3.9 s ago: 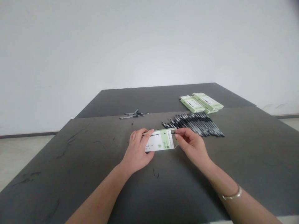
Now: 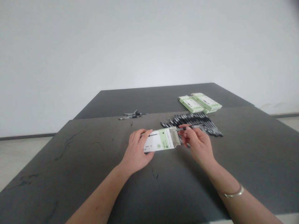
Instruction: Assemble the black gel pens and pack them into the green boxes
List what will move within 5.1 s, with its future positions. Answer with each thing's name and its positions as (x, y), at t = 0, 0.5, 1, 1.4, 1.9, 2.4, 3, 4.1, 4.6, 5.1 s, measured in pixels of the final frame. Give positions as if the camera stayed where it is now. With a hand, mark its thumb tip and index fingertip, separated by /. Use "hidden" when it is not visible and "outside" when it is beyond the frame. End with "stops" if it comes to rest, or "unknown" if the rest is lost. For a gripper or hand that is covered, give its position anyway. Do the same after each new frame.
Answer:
black gel pen: (184, 129) (181, 130) (177, 132) (176, 131) (175, 131) (175, 131) (173, 132) hidden hidden hidden
right hand: (186, 127)/(181, 131) (180, 130)/(176, 129) (187, 126)/(181, 129) (185, 127)/(183, 129) (182, 130)/(179, 128) (182, 130)/(179, 128) (177, 132)/(176, 130) (183, 129)/(182, 128) (178, 139)/(177, 138) (180, 141)/(180, 143)

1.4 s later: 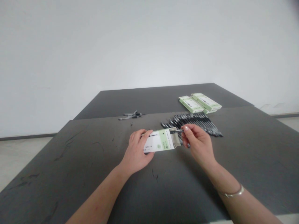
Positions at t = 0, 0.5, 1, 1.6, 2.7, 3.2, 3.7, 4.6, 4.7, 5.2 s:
green and white pen box: (157, 141) (157, 141) (157, 141) (157, 141) (157, 139) (156, 137) (157, 139) (159, 147) (159, 147) (155, 140)
right hand: (185, 128)/(183, 130) (182, 131)/(179, 129) (182, 130)/(179, 129) (177, 132)/(176, 130) (183, 129)/(182, 128) (178, 139)/(177, 138) (180, 141)/(180, 143) (179, 145)/(180, 146) (179, 145)/(180, 147) (183, 135)/(184, 135)

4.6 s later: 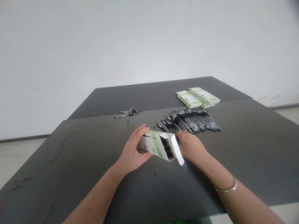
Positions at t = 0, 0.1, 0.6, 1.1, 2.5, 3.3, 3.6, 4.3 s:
green and white pen box: (156, 144) (157, 144) (153, 137) (154, 138) stops
black gel pen: hidden hidden (196, 119) (201, 125) (188, 127) (178, 126) (175, 127) (172, 128)
left hand: (150, 149)/(150, 131) (151, 149)/(150, 131) (146, 145)/(146, 128) (146, 147)/(149, 129) stops
right hand: (177, 141)/(178, 142) (177, 141)/(178, 143) (181, 131)/(182, 130) (180, 129)/(179, 127) (178, 125)/(179, 126) (181, 126)/(179, 125) (177, 127)/(180, 125) (177, 127)/(179, 126)

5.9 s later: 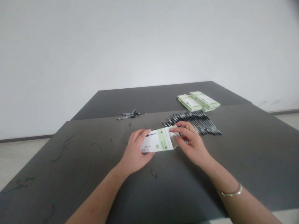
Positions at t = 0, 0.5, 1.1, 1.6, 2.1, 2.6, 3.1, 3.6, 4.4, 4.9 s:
green and white pen box: (156, 141) (156, 140) (157, 141) (157, 141) (158, 142) (158, 142) (158, 142) (157, 139) (161, 137) (161, 137)
left hand: (150, 150)/(151, 131) (149, 149)/(150, 131) (149, 150)/(152, 131) (149, 150)/(152, 132) (149, 150)/(153, 133) (150, 151)/(154, 133) (151, 150)/(154, 133) (152, 148)/(150, 131) (156, 149)/(150, 131) (151, 139)/(154, 138)
right hand: (178, 137)/(170, 132) (177, 144)/(170, 132) (181, 133)/(174, 126) (174, 135)/(167, 136) (173, 136)/(166, 133) (175, 137)/(167, 130) (170, 142)/(170, 126) (167, 145)/(168, 127) (171, 134)/(170, 132) (166, 140)/(165, 136)

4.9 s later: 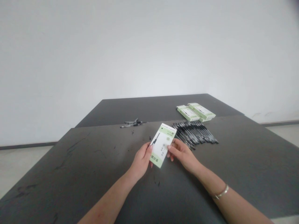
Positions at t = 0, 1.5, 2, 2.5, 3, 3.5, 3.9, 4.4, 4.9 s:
green and white pen box: (162, 145) (172, 112) (170, 112) (168, 113) stops
green and white pen box: (188, 113) (188, 113) (188, 113) (188, 113) (188, 113) (186, 111) (185, 111) (185, 108) (189, 119)
left hand: (153, 146)/(155, 146) (152, 156)/(152, 149) (151, 156)/(152, 150) (152, 156)/(152, 151) (151, 156)/(152, 151) (153, 156)/(152, 151) (151, 156)/(152, 151) (152, 156)/(153, 152) (172, 144)/(164, 130)
right hand: (167, 147)/(166, 144) (176, 114)/(176, 114) unknown

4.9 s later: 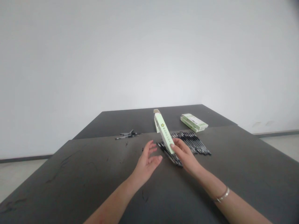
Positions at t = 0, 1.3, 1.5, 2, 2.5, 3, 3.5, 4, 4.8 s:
green and white pen box: (164, 133) (153, 143) (154, 144) (151, 143) (155, 147) stops
black gel pen: hidden (170, 156) (170, 156) (171, 154) (186, 139) (182, 140) (179, 142) (175, 145) (170, 150)
left hand: (160, 156)/(154, 142) (150, 157)/(146, 141) (149, 158)/(146, 141) (148, 156)/(144, 140) (149, 160)/(148, 142) (151, 163)/(151, 145) stops
right hand: (172, 145)/(170, 143) (169, 157)/(170, 156) (170, 157)/(171, 158) (173, 156)/(174, 159) (179, 143)/(183, 136) (179, 141)/(177, 141) (175, 142)/(179, 135) (179, 141)/(179, 138) (172, 151)/(170, 149)

